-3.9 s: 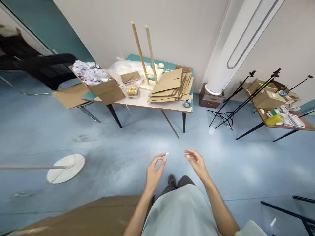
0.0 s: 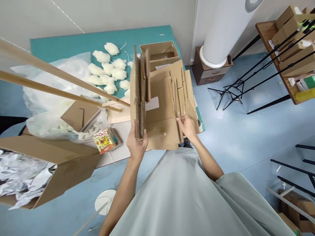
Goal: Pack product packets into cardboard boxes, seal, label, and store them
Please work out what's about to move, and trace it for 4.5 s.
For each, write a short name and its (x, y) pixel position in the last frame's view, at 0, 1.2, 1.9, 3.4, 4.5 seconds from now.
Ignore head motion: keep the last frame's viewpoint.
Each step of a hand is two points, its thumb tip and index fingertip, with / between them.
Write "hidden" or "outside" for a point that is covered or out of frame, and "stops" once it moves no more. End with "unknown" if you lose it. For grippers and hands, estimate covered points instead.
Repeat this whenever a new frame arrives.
stack of flattened cardboard boxes: (140, 95) (150, 95) (140, 92) (152, 92) (146, 91)
left hand: (147, 131)/(135, 121) (156, 132)/(145, 118) (147, 131)/(131, 115) (156, 128)/(143, 112) (152, 126)/(138, 111)
right hand: (175, 119)/(177, 117) (163, 122)/(161, 118) (175, 123)/(176, 114) (155, 121)/(156, 117) (183, 121)/(183, 116)

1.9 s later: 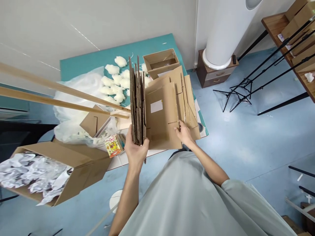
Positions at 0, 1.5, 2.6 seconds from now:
stack of flattened cardboard boxes: (138, 102) (149, 101) (143, 100)
left hand: (147, 138)/(132, 123) (156, 135)/(143, 120) (151, 133)/(138, 119)
right hand: (176, 128)/(177, 120) (156, 128)/(158, 123) (184, 127)/(184, 121)

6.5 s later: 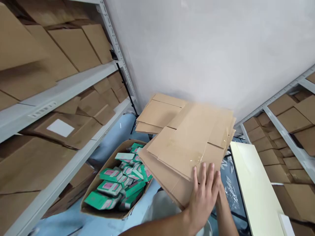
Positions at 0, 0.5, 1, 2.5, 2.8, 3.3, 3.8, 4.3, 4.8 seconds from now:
stack of flattened cardboard boxes: (190, 144) (177, 92) (169, 95) (174, 99) (174, 99) (174, 99) hidden hidden hidden
pink product packet: hidden (194, 119) (194, 119) (199, 126) (216, 133) (259, 156) (276, 158) (283, 151) (288, 154)
left hand: (215, 188)/(219, 172) (191, 122)/(194, 112) (175, 120)/(177, 113) (195, 127)/(194, 127) (213, 129)/(210, 133) (258, 150)/(252, 152) (277, 150)/(270, 152) (279, 145)/(276, 148) (284, 146)/(280, 149)

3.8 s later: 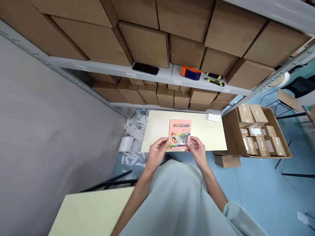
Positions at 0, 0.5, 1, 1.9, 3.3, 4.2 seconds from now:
pink product packet: (180, 134) (170, 117) (176, 116) (204, 119) (201, 116) (200, 118)
left hand: (171, 140)/(172, 140) (163, 127)/(165, 125) (165, 120)/(167, 119) (196, 127)/(193, 119) (199, 122)/(195, 123) (196, 123)/(194, 122)
right hand: (187, 142)/(188, 138) (170, 126)/(171, 122) (179, 114)/(177, 115) (210, 121)/(203, 121) (212, 119)/(203, 118) (212, 120)/(204, 119)

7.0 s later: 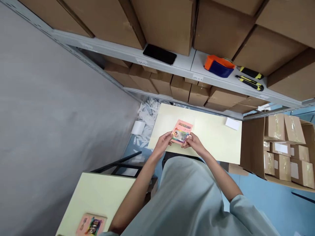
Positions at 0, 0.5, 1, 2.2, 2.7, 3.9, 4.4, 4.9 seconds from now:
pink product packet: (182, 132) (165, 113) stops
translucent white foam wrapping sheet: (179, 132) (179, 132) (175, 130) (207, 141) (200, 139) (192, 137) stops
left hand: (175, 134)/(176, 132) (161, 115)/(161, 116) (155, 126)/(155, 125) (187, 142)/(186, 142) (175, 140)/(169, 133) (170, 132)/(159, 128) (169, 134)/(159, 129) (165, 129)/(157, 127)
right hand: (183, 139)/(184, 134) (167, 118)/(169, 116) (187, 125)/(189, 125) (233, 151)/(233, 152) (232, 152)/(231, 151) (213, 140)/(223, 137) stops

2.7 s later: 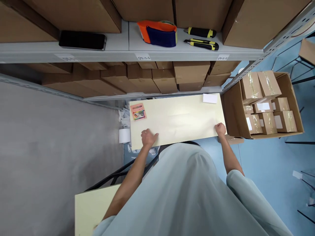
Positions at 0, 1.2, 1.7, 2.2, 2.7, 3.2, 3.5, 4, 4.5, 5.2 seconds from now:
pink product packet: (138, 111) (138, 111) (138, 111) (138, 111) (141, 110) (199, 119) (202, 121) (203, 121) (203, 120) (203, 118)
translucent white foam wrapping sheet: (183, 125) (172, 125) (172, 125) (172, 125) (172, 125) (172, 125) (172, 125) (175, 125) (174, 125) (179, 121)
left hand: (157, 133)/(149, 129) (149, 128)/(136, 127) (150, 129)/(136, 129) (142, 126)/(133, 127) (140, 111)/(137, 112) (199, 116)/(196, 119) (202, 119)/(199, 122) (201, 121)/(200, 124) (202, 124)/(199, 122) (206, 119)/(202, 121)
right hand: (217, 125)/(216, 125) (196, 121)/(205, 115) (196, 122)/(205, 115) (196, 122)/(205, 116) (195, 122)/(204, 117) (194, 121)/(201, 115) (203, 122)/(206, 117) (212, 123)/(211, 123) (211, 123)/(211, 123) (207, 124)/(205, 123)

